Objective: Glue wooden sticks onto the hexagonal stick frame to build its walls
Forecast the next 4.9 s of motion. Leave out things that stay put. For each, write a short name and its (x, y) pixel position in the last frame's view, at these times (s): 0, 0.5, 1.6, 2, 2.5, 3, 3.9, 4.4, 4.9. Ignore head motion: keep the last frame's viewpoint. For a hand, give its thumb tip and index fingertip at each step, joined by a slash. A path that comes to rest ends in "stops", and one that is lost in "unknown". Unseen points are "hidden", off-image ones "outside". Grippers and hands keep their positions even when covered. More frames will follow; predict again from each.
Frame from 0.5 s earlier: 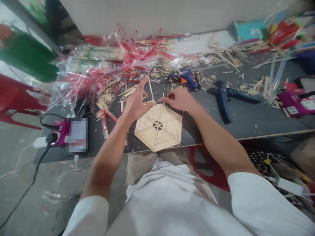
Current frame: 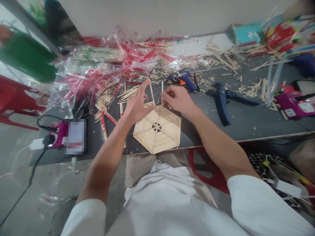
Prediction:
left hand: (155, 105)/(150, 78) (154, 105)/(151, 79) (154, 105)/(154, 81) (153, 107)/(155, 81) (152, 107)/(156, 82) (156, 107)/(155, 80) (159, 109)/(155, 81) (159, 109)/(153, 80) (159, 108)/(152, 78)
right hand: (157, 94)/(163, 99) (156, 96)/(160, 100) (155, 98)/(160, 100) (156, 99)/(160, 101) (156, 99)/(159, 101) (154, 96)/(157, 87) (155, 99)/(155, 90) (155, 96)/(156, 90) (155, 101)/(151, 86)

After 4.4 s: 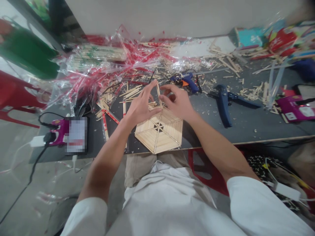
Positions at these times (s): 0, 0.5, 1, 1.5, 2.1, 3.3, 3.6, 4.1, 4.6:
wooden stick strip: (159, 95) (158, 94) (158, 95) (159, 96) (161, 94) (161, 95) (161, 95) (154, 97) (151, 100)
left hand: (161, 109)/(157, 80) (162, 108)/(156, 79) (161, 109)/(154, 78) (162, 111)/(157, 79) (164, 110)/(159, 79) (165, 112)/(160, 80) (165, 111)/(160, 80) (146, 113)/(157, 78) (138, 114)/(159, 80)
right hand: (158, 96)/(158, 90) (158, 101)/(155, 86) (157, 103)/(154, 87) (159, 98)/(156, 86) (160, 98)/(157, 97) (159, 98)/(161, 102) (159, 98)/(161, 102) (176, 79)/(175, 86) (180, 86)/(188, 81)

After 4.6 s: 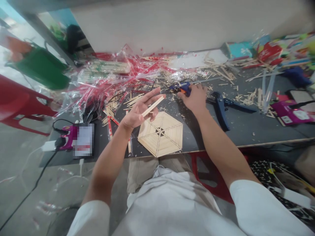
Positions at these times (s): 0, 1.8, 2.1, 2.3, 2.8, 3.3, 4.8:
blue hot glue gun: (183, 88) hidden hidden (170, 87) (171, 87) (173, 86) (176, 83)
wooden stick strip: (153, 106) (151, 97) stops
left hand: (142, 118)/(160, 89) (151, 107)/(150, 88) stops

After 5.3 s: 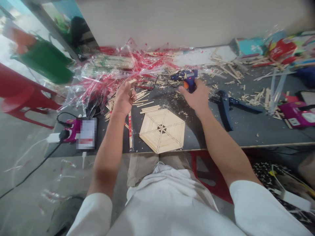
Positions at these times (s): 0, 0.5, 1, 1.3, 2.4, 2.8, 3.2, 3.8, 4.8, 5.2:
blue hot glue gun: (186, 77) (186, 89) stops
wooden stick strip: (133, 82) (136, 83) (144, 88) (141, 86) (145, 87) (153, 99) (153, 102) (154, 103) (160, 96) (160, 97)
thin wooden stick: (151, 108) (151, 108) (150, 108) (151, 107) (157, 98) (158, 96) (155, 100) hidden hidden hidden
left hand: (129, 82)/(133, 79) (135, 82)/(136, 79) (145, 89)/(142, 82) (141, 86)/(140, 79) (140, 91)/(146, 78) (147, 103)/(156, 88) (150, 106)/(159, 90) (151, 108)/(161, 91) (166, 111)/(151, 76) (167, 114)/(152, 76)
right hand: (180, 90)/(187, 87) (163, 103)/(161, 103) (159, 106)/(157, 108) (159, 107)/(158, 108) (162, 98)/(161, 100) (165, 96)/(164, 98) (161, 100)/(160, 102) (160, 102)/(159, 103) (161, 96)/(158, 92) (160, 97)/(158, 92)

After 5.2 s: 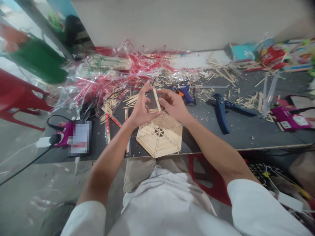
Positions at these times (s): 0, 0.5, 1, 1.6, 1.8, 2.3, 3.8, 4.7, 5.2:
wooden stick strip: (157, 100) (156, 100) (155, 98) (156, 98) (156, 98) (151, 98) (153, 97) (156, 101) (155, 102)
left hand: (164, 117)/(149, 79) (163, 118)/(151, 82) (160, 114)/(149, 78) (160, 115)/(150, 82) (159, 115)/(151, 83) (147, 107)/(151, 84) (146, 90)/(157, 89) (154, 98)/(160, 98) (154, 99)/(161, 98)
right hand: (158, 100)/(155, 94) (156, 101)/(154, 97) (158, 108)/(152, 93) (158, 110)/(152, 93) (157, 110)/(152, 93) (159, 100)/(156, 94) (155, 101)/(154, 97) (155, 102)/(151, 102) (155, 103)/(151, 101)

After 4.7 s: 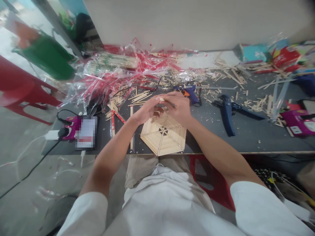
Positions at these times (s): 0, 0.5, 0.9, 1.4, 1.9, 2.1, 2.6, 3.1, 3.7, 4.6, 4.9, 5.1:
left hand: (160, 97)/(166, 97) (160, 97)/(167, 96) (161, 98)/(165, 96) (161, 99)/(166, 96) (161, 100)/(167, 95) (157, 100)/(166, 94) (160, 101)/(167, 94) (161, 106)/(168, 96) (164, 101)/(162, 98) (156, 100)/(163, 98) (156, 102)/(163, 101) (159, 103)/(166, 100)
right hand: (161, 101)/(157, 100) (160, 102)/(157, 99) (161, 101)/(158, 102) (161, 102)/(158, 99) (162, 101)/(158, 102) (163, 101)/(158, 102) (164, 101)/(159, 102) (164, 102)/(158, 103) (163, 101)/(160, 98) (163, 102)/(164, 100) (162, 103)/(161, 101) (163, 104)/(162, 103)

